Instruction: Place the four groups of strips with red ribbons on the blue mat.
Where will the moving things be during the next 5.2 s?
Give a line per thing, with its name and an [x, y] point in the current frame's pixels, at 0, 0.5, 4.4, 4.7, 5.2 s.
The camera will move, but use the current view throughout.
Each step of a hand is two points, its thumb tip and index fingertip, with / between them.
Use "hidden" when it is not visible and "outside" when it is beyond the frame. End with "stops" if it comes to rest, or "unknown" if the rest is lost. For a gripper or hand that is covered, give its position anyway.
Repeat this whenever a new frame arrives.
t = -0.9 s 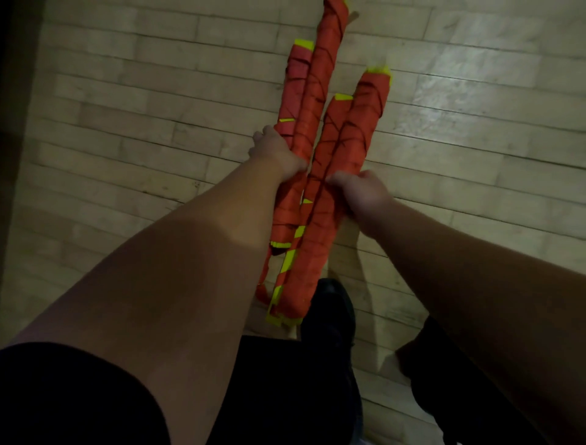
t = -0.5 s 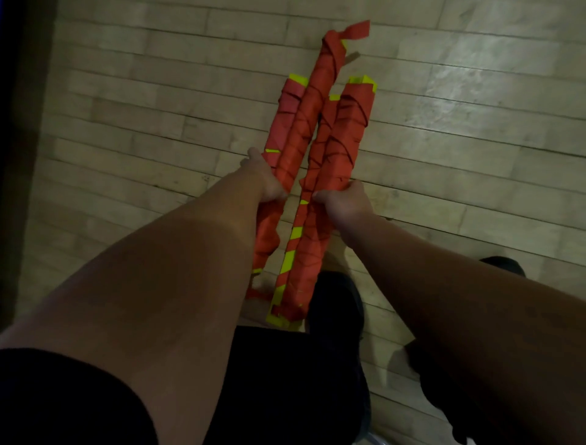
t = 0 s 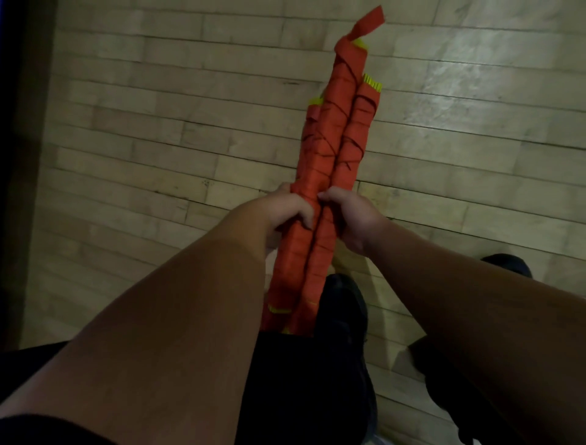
bundle of yellow strips wrapped in red ribbons: [320, 188] [366, 99] hidden hidden hidden
left hand: [311, 225]/[306, 196] [363, 105]/[366, 96] unknown
right hand: [317, 200]/[311, 196] [368, 67]/[350, 80] unknown

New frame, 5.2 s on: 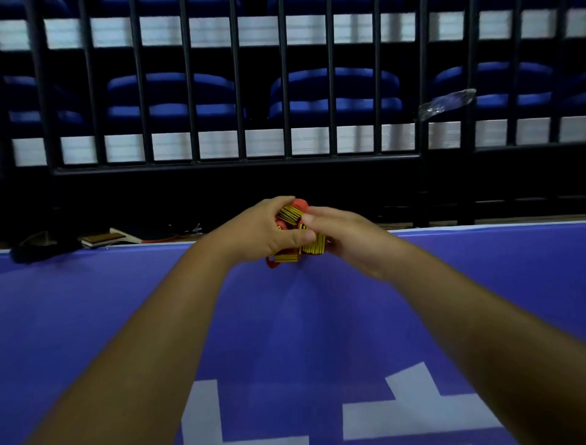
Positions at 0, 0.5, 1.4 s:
left hand: [318, 233]/[307, 209] [307, 230]/[293, 213] [307, 244]/[287, 221]
right hand: [303, 217]/[294, 215] [302, 219]/[306, 212] [316, 230]/[311, 214]

